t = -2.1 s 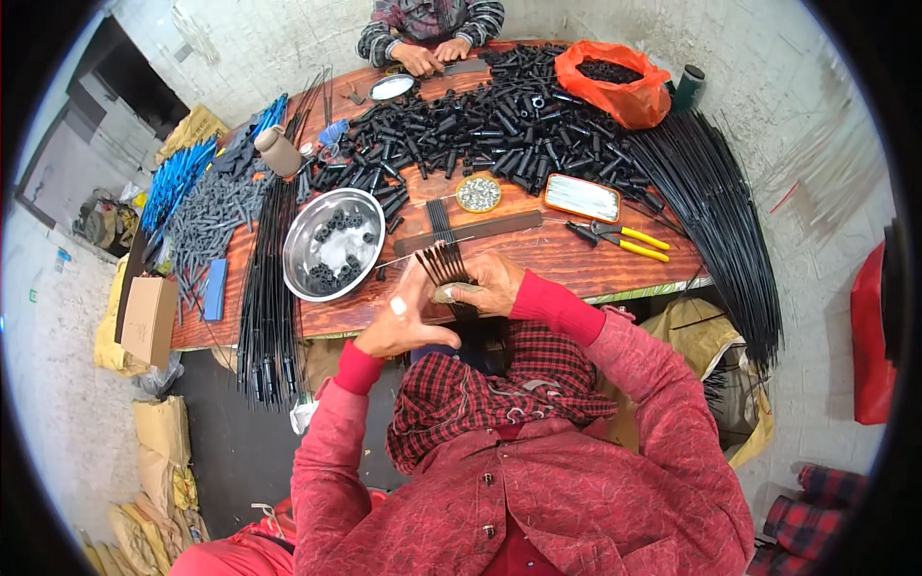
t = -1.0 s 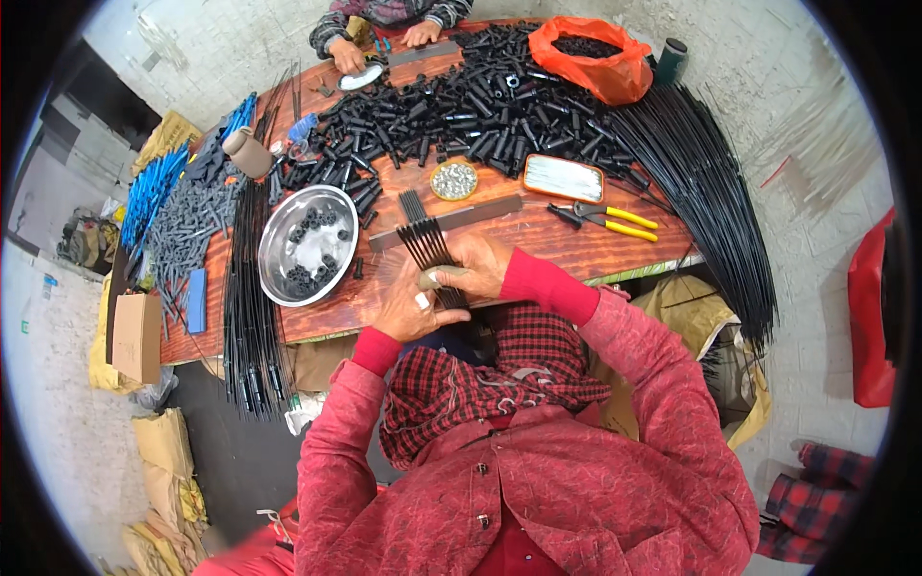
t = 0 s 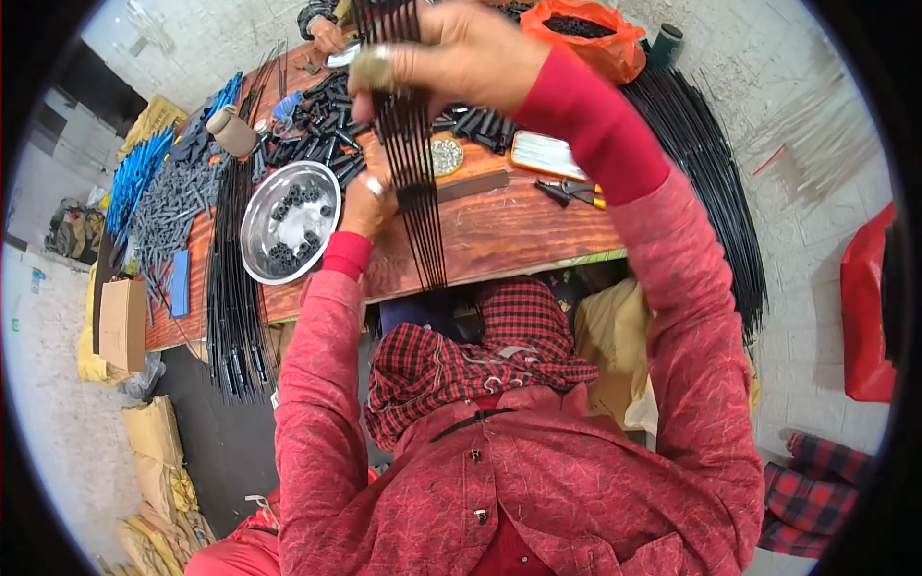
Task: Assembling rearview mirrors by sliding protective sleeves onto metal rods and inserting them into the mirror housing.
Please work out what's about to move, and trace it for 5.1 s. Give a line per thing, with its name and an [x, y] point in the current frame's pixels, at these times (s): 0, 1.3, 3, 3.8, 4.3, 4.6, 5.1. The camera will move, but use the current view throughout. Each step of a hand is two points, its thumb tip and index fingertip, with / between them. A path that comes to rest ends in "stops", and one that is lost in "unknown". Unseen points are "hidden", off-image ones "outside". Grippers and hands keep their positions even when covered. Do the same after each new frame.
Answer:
bundle of thin black metal rods: [408, 144] [505, 240] [325, 200] [445, 236] [456, 248] [462, 250] [479, 250]
left hand: [401, 179]/[407, 170] [462, 333]/[468, 329] [335, 239]/[346, 196] [450, 215]/[461, 213] [461, 217]/[477, 213] [466, 218]/[486, 217] [447, 214]/[485, 208]
right hand: [374, 55]/[374, 84] [604, 76]/[589, 79] [395, 248]/[391, 261] [451, 268]/[440, 260] [455, 184]/[447, 169] [445, 178]/[442, 189] [474, 198]/[461, 197]

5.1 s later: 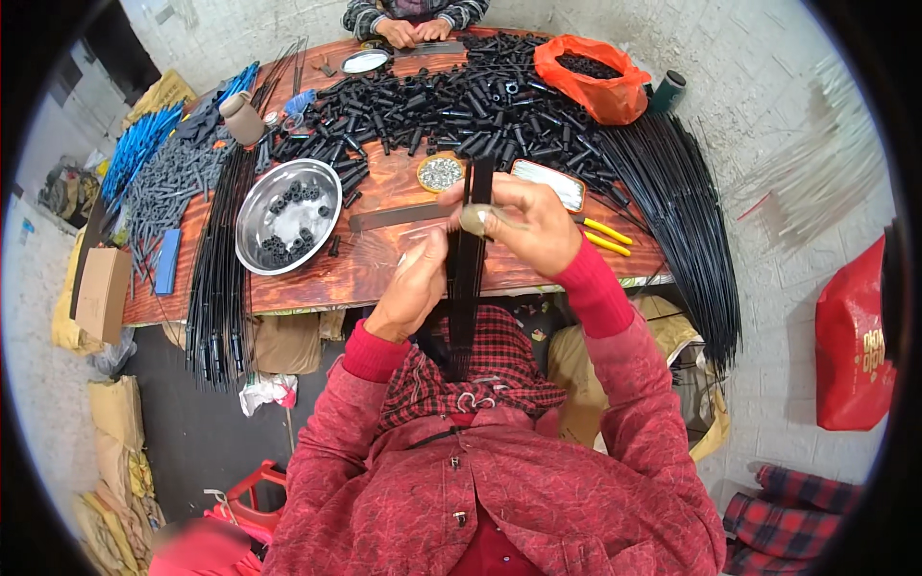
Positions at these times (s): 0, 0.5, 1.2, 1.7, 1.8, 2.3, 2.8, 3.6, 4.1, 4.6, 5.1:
bundle of thin black metal rods: [467, 266] [468, 419] [471, 418] [469, 414] [469, 414] [471, 409] [470, 405] [468, 408] [465, 411] [467, 408] [468, 404]
left hand: [440, 229]/[476, 228] [464, 283]/[481, 281] [429, 281]/[443, 266] [433, 277]/[448, 264] [443, 283]/[457, 274] [454, 295]/[460, 285] [458, 295]/[465, 283] [423, 287]/[430, 274] [418, 284]/[421, 275] stops
right hand: [469, 217]/[456, 215] [563, 419]/[519, 396] [463, 328]/[447, 320] [455, 324]/[439, 313] [455, 323]/[443, 317] [530, 214]/[527, 210] [554, 187]/[551, 181] [440, 320]/[425, 315] [442, 308]/[420, 309] [442, 304]/[429, 288] [438, 303]/[427, 289]

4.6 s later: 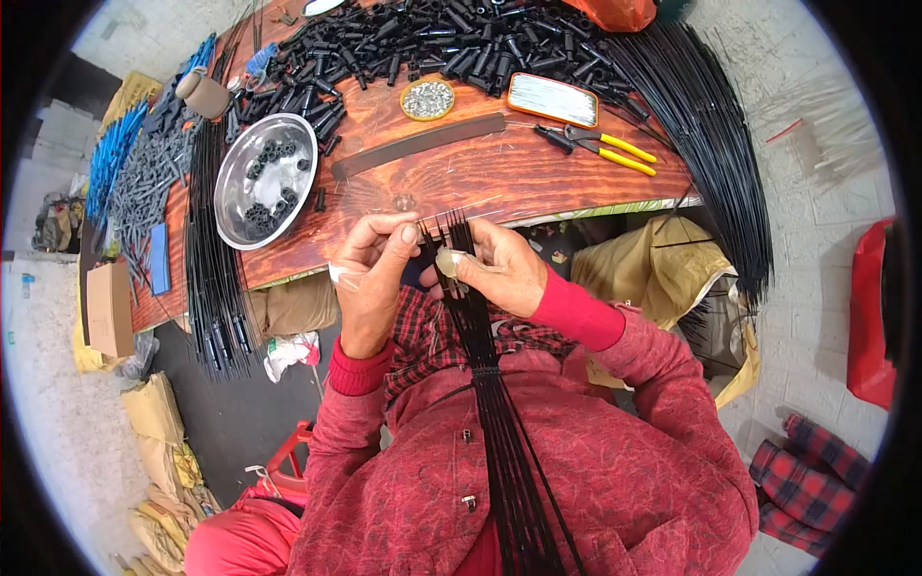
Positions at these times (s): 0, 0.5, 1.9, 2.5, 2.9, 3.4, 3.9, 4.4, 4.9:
bundle of thin black metal rods: [486, 372] [486, 367] [493, 355] [496, 336] [497, 336] [497, 339] [499, 340] [490, 382] [491, 384]
slim black plastic tube with collar: hidden hidden hidden hidden hidden hidden [410, 182] [409, 222] [417, 229]
black plastic sleeve with stepped tip: hidden hidden hidden hidden hidden hidden [371, 180] [366, 224] [373, 229]
left hand: [409, 231]/[413, 222] [409, 228]/[412, 219] [358, 105]/[356, 89] [322, 92]/[326, 89] [320, 68]/[314, 57] [351, 93]/[353, 80] [402, 180]/[408, 173] [400, 226]/[410, 209] [408, 238]/[418, 221]
right hand: [442, 254]/[426, 235] [439, 254]/[424, 236] [465, 233]/[464, 239] [477, 223]/[474, 227] [474, 228]/[468, 231] [477, 231]/[472, 235] [468, 230]/[461, 239] [452, 267]/[448, 268] [448, 268]/[438, 265]

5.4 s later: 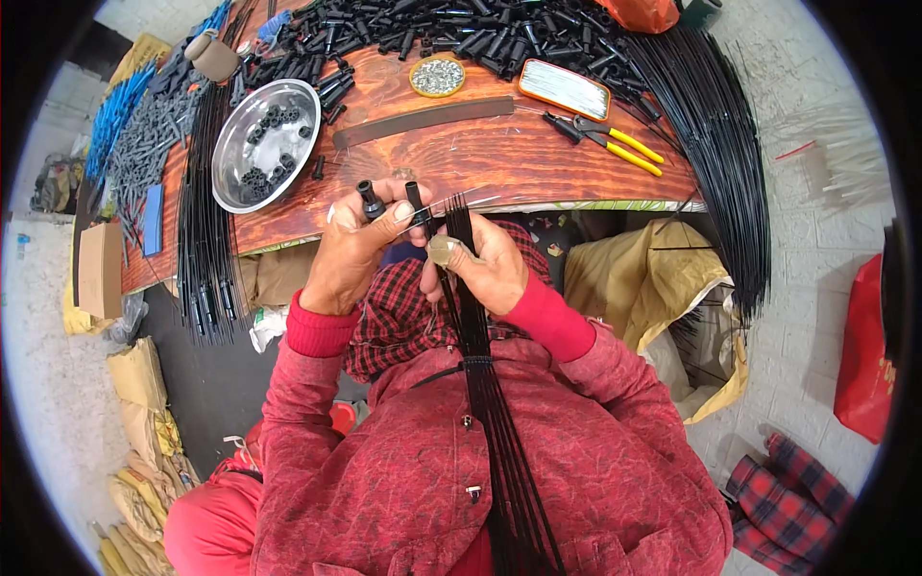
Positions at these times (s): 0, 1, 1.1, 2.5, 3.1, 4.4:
black plastic sleeve with stepped tip: [370, 200] [363, 218] [363, 218] [347, 228] [352, 226] [336, 172]
left hand: [410, 211]/[423, 196] [406, 222]/[405, 192] [406, 222]/[404, 192] [398, 218]/[400, 194] [400, 224]/[409, 195] [319, 163]/[341, 144]
right hand: [435, 239]/[424, 236] [422, 237]/[413, 232] [421, 238]/[412, 233] [429, 235]/[413, 220] [427, 229]/[405, 215] [423, 218]/[406, 219]

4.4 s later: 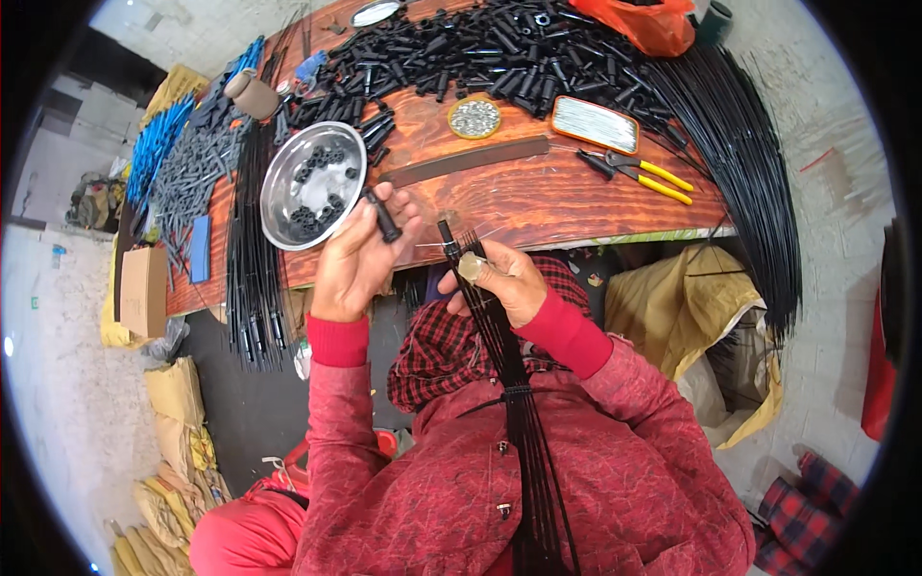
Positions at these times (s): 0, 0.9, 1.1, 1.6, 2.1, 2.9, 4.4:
slim black plastic tube with collar: [448, 239] [429, 254] [429, 256] [432, 258] [431, 260] stops
black plastic sleeve with stepped tip: [383, 216] [411, 219] [409, 221] [410, 223] [408, 227] [401, 237] [400, 239]
left hand: [367, 207]/[386, 189] [408, 220]/[413, 184] [414, 224]/[415, 185] [419, 233]/[418, 188] [417, 234]/[413, 191] [408, 250]/[407, 209] [419, 274]/[402, 212]
right hand: [467, 259]/[451, 260] [447, 266]/[434, 272] [447, 267]/[433, 267] [450, 267]/[434, 260] [447, 268]/[430, 269] [442, 276]/[432, 289] [440, 281]/[425, 283]

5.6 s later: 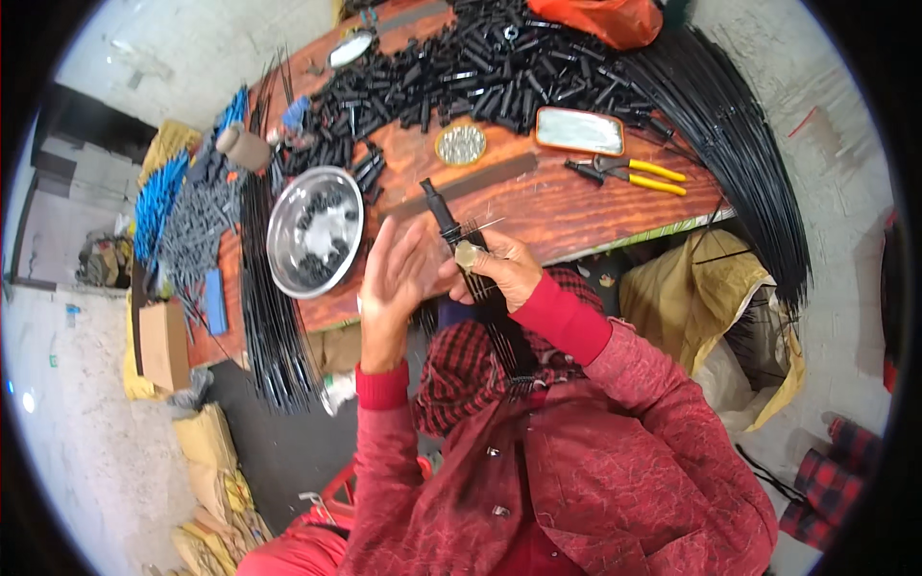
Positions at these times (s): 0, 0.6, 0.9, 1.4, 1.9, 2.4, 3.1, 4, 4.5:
bundle of thin black metal rods: [501, 328] [432, 272] [414, 277] [408, 302] [412, 303] [425, 303] stops
slim black plastic tube with collar: [451, 232] [414, 209] [397, 226] [390, 254] [391, 244] [396, 247] [398, 241] [398, 256] [400, 268]
black plastic sleeve with stepped tip: [436, 206] [394, 183] [379, 205] [367, 232] [367, 224] [370, 227] [374, 219] [369, 235] [367, 248]
left hand: [427, 290]/[390, 225] [407, 242]/[397, 218] [392, 250]/[388, 230] [389, 262]/[376, 247] [394, 254]/[384, 240] [397, 256]/[383, 231] [398, 256]/[388, 239] [400, 274]/[386, 241] [392, 284]/[374, 242]
right hand: [462, 250]/[447, 250] [427, 229]/[425, 196] [422, 251]/[416, 213] [414, 277]/[402, 230] [411, 274]/[406, 227] [427, 271]/[432, 262] [423, 265]/[436, 258] [428, 277]/[435, 271] [423, 289]/[426, 284]

